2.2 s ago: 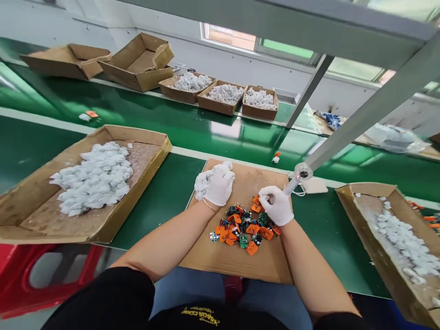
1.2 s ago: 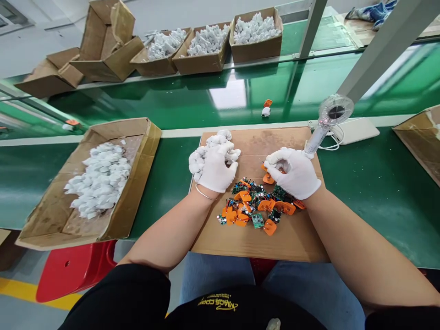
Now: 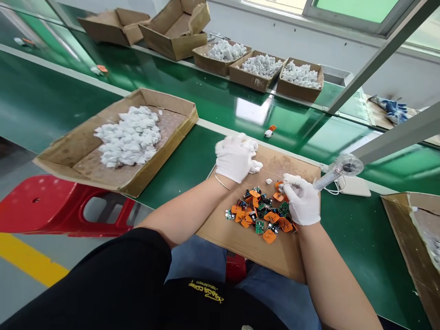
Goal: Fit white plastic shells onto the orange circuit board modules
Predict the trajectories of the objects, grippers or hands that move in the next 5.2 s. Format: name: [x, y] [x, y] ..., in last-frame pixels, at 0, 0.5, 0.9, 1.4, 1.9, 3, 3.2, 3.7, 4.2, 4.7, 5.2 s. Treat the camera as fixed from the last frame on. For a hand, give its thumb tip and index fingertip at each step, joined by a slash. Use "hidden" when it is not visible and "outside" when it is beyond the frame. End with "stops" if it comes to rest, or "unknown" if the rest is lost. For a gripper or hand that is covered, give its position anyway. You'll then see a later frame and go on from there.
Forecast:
orange circuit board module: hidden hidden hidden hidden hidden [257, 188] [265, 187] [267, 192] [268, 195] [268, 196] [268, 199]
left hand: [250, 155]/[249, 148] [231, 153]/[227, 150] [244, 151]/[245, 146] [266, 186]/[275, 176] [256, 188]/[259, 190] [265, 188]/[262, 188] [269, 184]/[267, 183] [267, 193]/[267, 185] [265, 195]/[274, 191] [266, 195]/[275, 186] [272, 201]/[281, 192]
right hand: [282, 183]/[283, 180] [286, 181]/[291, 175] [289, 181]/[291, 174] [267, 193]/[269, 184] [289, 182]/[295, 176] [288, 187]/[280, 180] [286, 189]/[279, 185] [281, 192]/[282, 191] [281, 191]/[281, 186] [283, 194]/[279, 189] [278, 199]/[278, 200]

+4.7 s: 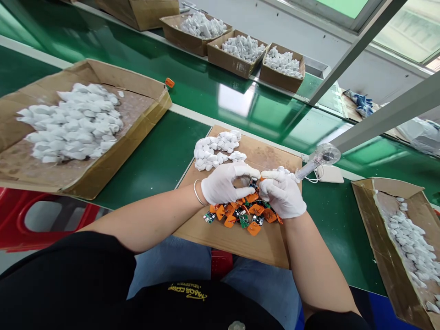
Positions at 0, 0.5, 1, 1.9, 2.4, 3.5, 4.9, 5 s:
orange circuit board module: [253, 187] [253, 190] [250, 193] [255, 196] [253, 195] [341, 190] hidden hidden
white plastic shell: [263, 194] [261, 192] [259, 195] [251, 194] [259, 200] [315, 185] hidden hidden
left hand: [251, 186]/[260, 177] [257, 193]/[266, 183] [258, 202]/[271, 184] [262, 208]/[262, 192] [261, 204]/[268, 195] [295, 184]/[341, 167] unknown
right hand: [268, 185]/[264, 180] [263, 190]/[263, 191] [260, 193]/[264, 185] [259, 199]/[265, 190] [262, 192]/[268, 191] [289, 211]/[331, 144] unknown

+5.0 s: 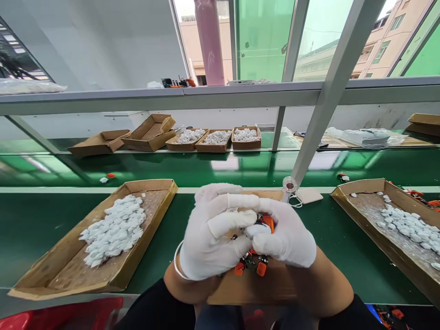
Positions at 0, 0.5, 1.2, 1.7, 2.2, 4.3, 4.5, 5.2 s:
orange circuit board module: [265, 223] [268, 246] [266, 248] [262, 236] [264, 235] [259, 218] [266, 221] [268, 205]
white plastic shell: [256, 231] [256, 236] [254, 226] [249, 220] [250, 222] [244, 233] [255, 214] [260, 210]
left hand: [265, 232]/[255, 221] [269, 234]/[268, 217] [275, 266]/[271, 201] [267, 260]/[263, 187] [268, 249]/[261, 212] [263, 222]/[256, 217] [267, 226]/[259, 204] [266, 231]/[259, 198]
right hand: [245, 251]/[234, 223] [249, 229]/[249, 231] [274, 222]/[256, 226] [258, 221]/[265, 213] [256, 219]/[266, 212] [234, 228]/[235, 215] [269, 214]/[251, 202] [267, 214]/[274, 211]

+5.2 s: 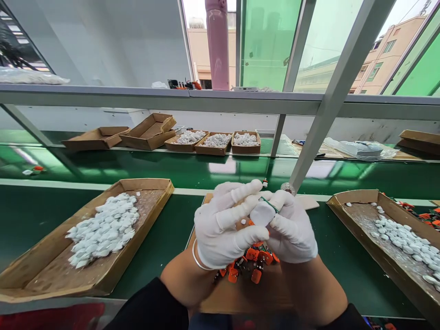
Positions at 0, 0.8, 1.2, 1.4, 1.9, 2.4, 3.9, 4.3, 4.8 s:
orange circuit board module: [270, 209] [264, 229] [272, 213] [269, 219] [266, 220] [268, 208] [261, 231] [257, 226] [251, 220]
white plastic shell: [262, 214] [255, 215] [252, 215] [246, 225] [243, 227] [249, 212] [255, 215] [253, 216] [257, 210]
left hand: [267, 235]/[262, 201] [267, 232]/[268, 203] [265, 223]/[257, 190] [261, 230]/[265, 210] [256, 259]/[259, 218] [256, 233]/[257, 201] [258, 215]/[263, 198] stops
right hand: [269, 218]/[275, 215] [264, 209]/[270, 214] [259, 230]/[249, 200] [243, 232]/[242, 218] [241, 235]/[237, 232] [242, 214]/[240, 205] [249, 219]/[250, 213] [242, 221]/[244, 214] [250, 213]/[245, 205]

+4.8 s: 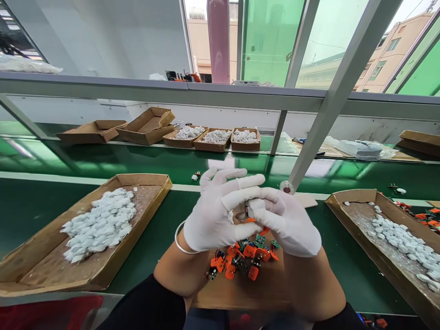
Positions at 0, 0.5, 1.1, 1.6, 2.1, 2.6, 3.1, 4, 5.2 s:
orange circuit board module: [250, 218] [256, 233] [255, 234] [265, 218] [249, 187] [244, 177] [222, 182] [179, 190] [179, 190]
white plastic shell: [256, 208] [255, 215] [252, 215] [250, 215] [248, 217] [236, 173] [215, 180] [173, 192] [173, 192]
left hand: [260, 213]/[261, 196] [258, 215]/[259, 210] [255, 216]/[254, 206] [260, 211]/[256, 204] [262, 216]/[258, 207] [239, 177]/[239, 172] [236, 205]/[243, 197] [233, 212]/[232, 207] [237, 215]/[236, 216]
right hand: [250, 211]/[244, 203] [249, 215]/[230, 212] [247, 222]/[248, 220] [243, 227]/[240, 213] [250, 218]/[242, 212] [261, 192]/[260, 186] [246, 213]/[242, 209] [241, 217]/[240, 207] [240, 218]/[240, 203]

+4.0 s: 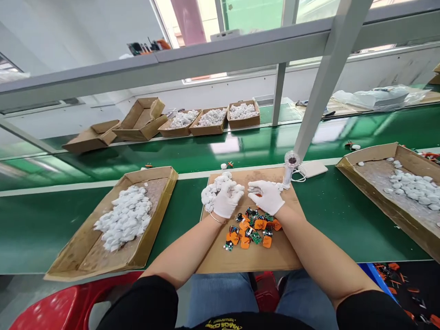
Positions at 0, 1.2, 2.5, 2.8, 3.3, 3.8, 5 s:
orange circuit board module: hidden hidden hidden [241, 216] [241, 216] [239, 199] [239, 202]
left hand: [240, 190]/[238, 186] [244, 193]/[243, 194] [236, 204]/[242, 204] [238, 217]/[244, 213] [237, 219]/[241, 213] [236, 200]/[241, 188] [239, 200]/[243, 198]
right hand: [249, 194]/[246, 185] [247, 195]/[246, 181] [248, 189]/[254, 183] [249, 186]/[251, 180] [245, 186]/[248, 180] [243, 190]/[245, 185] [243, 193]/[245, 185]

